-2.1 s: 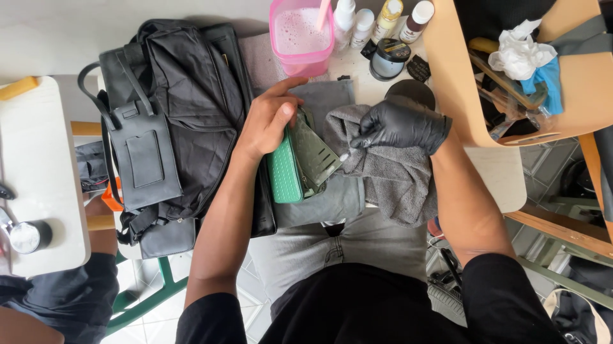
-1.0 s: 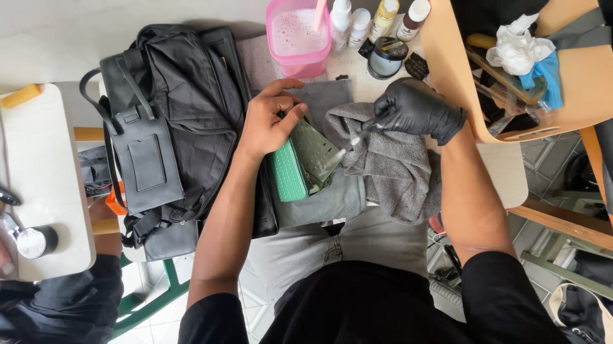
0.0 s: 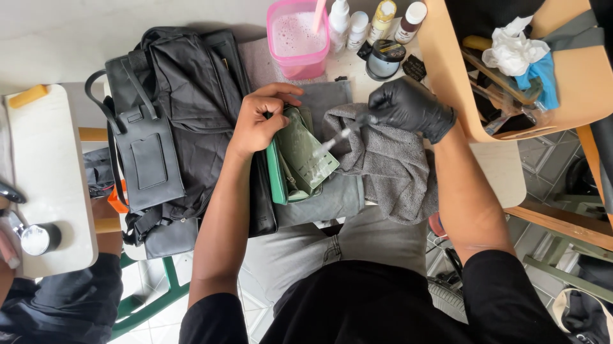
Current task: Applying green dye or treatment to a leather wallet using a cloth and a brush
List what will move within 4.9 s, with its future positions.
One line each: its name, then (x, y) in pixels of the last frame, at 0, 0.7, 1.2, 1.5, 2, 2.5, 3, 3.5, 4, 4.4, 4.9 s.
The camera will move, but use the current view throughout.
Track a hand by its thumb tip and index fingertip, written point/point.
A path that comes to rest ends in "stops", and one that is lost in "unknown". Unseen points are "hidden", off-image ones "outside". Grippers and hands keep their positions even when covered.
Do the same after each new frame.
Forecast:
green leather wallet: (297, 158) (295, 158) (294, 158) (296, 158) (297, 159) (296, 159) (298, 159) (297, 160) (296, 162) (292, 165) (290, 168)
small white-bristled brush: (335, 140) (340, 137) (346, 141) (337, 148) (339, 144) (323, 132) (315, 136) (323, 55) hidden hidden hidden
gray microfiber towel: (386, 164) (386, 164) (386, 164) (386, 164) (386, 164) (386, 164) (386, 164) (386, 164) (380, 176) (351, 164) (370, 177)
left hand: (288, 119)/(273, 128) (286, 121)/(270, 128) (285, 122)/(268, 129) (286, 122)/(268, 129) (292, 113)/(281, 130) (288, 109)/(284, 131) (289, 106)/(287, 130) (284, 102)/(289, 126) (285, 101)/(285, 128) (279, 97)/(285, 127) (303, 100)/(287, 127)
right hand: (362, 116)/(370, 116) (364, 119)/(366, 112) (363, 125)/(370, 120) (359, 131)/(366, 125) (344, 139)/(344, 130) (332, 130)/(335, 129) (324, 132)/(326, 128) (368, 61)/(382, 82) (349, 145)/(343, 115) (334, 121)/(334, 107) (293, 162)/(305, 158)

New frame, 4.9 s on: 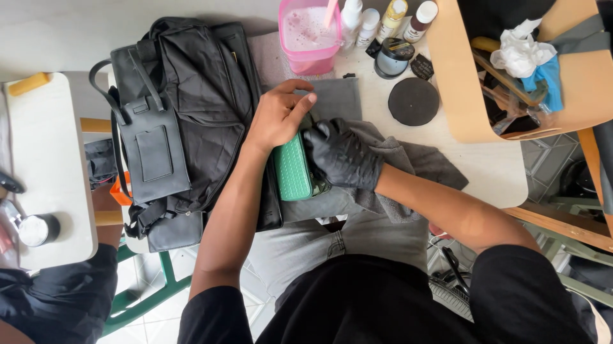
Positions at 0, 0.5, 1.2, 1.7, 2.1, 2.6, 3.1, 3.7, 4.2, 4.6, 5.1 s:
green leather wallet: (297, 162) (302, 161) (298, 160) (297, 161) (296, 165) (294, 165) (298, 163) (302, 154) (298, 154) (295, 160) (275, 148)
gray microfiber towel: (381, 172) (376, 173) (387, 181) (380, 169) (373, 181) (373, 170) (376, 177) (368, 148) (361, 148) (372, 163) (380, 155)
left hand: (313, 95)/(295, 122) (311, 96)/(296, 119) (296, 95)/(292, 120) (296, 93)/(292, 120) (301, 97)/(293, 124) (309, 100)/(303, 122) (304, 101)/(301, 121) (285, 93)/(285, 123) (258, 102)/(279, 129) (278, 99)/(287, 127) (207, 92)/(257, 119)
right hand: (302, 156)/(313, 153) (332, 124)/(328, 122) (312, 164)/(318, 150) (295, 119)/(302, 108) (296, 156)/(301, 130) (302, 162)/(312, 134) (318, 148)/(336, 146) (355, 123)/(345, 123) (315, 147)/(313, 125) (286, 149)/(284, 121) (333, 109)/(340, 87)

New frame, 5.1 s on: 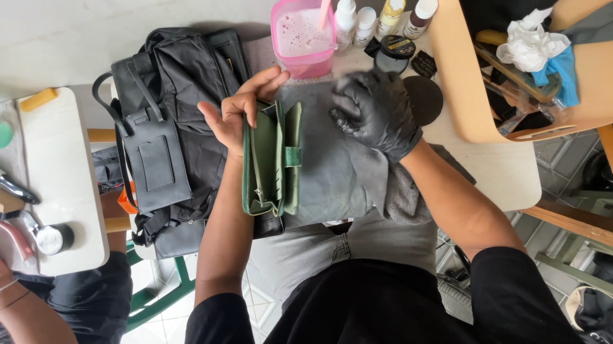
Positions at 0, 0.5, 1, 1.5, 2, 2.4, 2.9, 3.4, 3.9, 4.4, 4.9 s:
green leather wallet: (271, 158) (295, 121) (312, 127) (303, 124) (307, 138) (299, 132) (300, 131) (301, 131) (307, 135) (315, 136) (322, 128)
gray microfiber towel: (378, 162) (386, 130) stops
left hand: (200, 106)/(253, 128) (229, 129)/(264, 123) (289, 116)/(289, 101) (288, 121)/(280, 109) (307, 146)/(315, 100) (291, 125)/(302, 99) (286, 137)/(300, 104) (287, 136)/(304, 104) (291, 138)/(306, 107) (292, 137)/(307, 130) (310, 141)/(322, 130)
right hand: (331, 115)/(336, 92) (325, 122)/(319, 100) (333, 104)/(327, 99) (312, 140)/(319, 136) (313, 161)/(311, 143) (308, 160)/(298, 125) (311, 152)/(303, 114) (318, 156)/(319, 131) (313, 166)/(332, 153) (341, 132)/(341, 123) (307, 156)/(305, 139)

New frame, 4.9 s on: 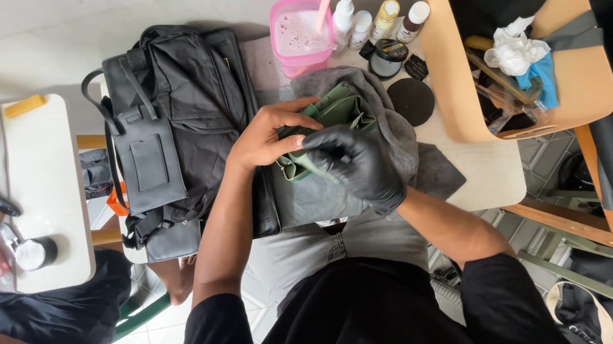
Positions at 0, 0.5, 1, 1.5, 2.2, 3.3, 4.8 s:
green leather wallet: (321, 126) (325, 145) (312, 163) (313, 160) (322, 148) (321, 130) (313, 164)
gray microfiber towel: (388, 136) (381, 156) (365, 150) (369, 158) (411, 173) (365, 178) (355, 167)
left hand: (310, 139)/(321, 129) (301, 168)/(322, 133) (295, 184)/(326, 138) (293, 178)/(324, 129) (293, 177)/(321, 126) (298, 189)/(322, 131) (294, 174)/(322, 131)
right hand: (306, 154)/(305, 137) (378, 148)/(383, 98) (359, 176)/(366, 143) (408, 162)/(411, 144) (419, 148)/(430, 136) (291, 211)/(276, 182) (359, 136)/(361, 130)

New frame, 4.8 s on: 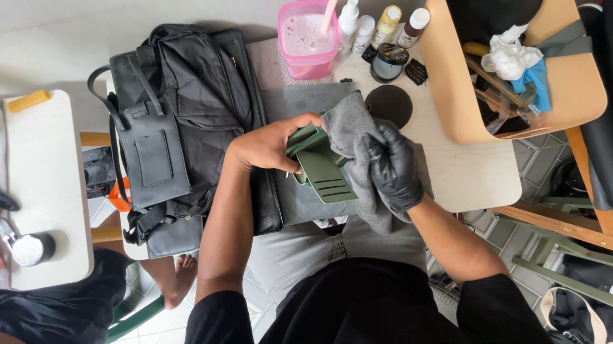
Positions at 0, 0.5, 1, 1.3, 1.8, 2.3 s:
green leather wallet: (318, 160) (327, 142) (304, 153) (298, 148) (304, 145) (303, 143)
gray microfiber towel: (364, 158) (382, 158) (373, 159) (379, 155) (385, 164) (385, 169)
left hand: (299, 169)/(328, 127) (300, 155)/(314, 151) (295, 142)/(303, 147) (290, 132)/(299, 138) (284, 128)/(287, 136) (283, 125)/(286, 132)
right hand: (363, 133)/(365, 128) (406, 128)/(408, 119) (359, 131)/(375, 107) (316, 183)/(307, 145) (317, 202)/(298, 141) (317, 187)/(316, 143)

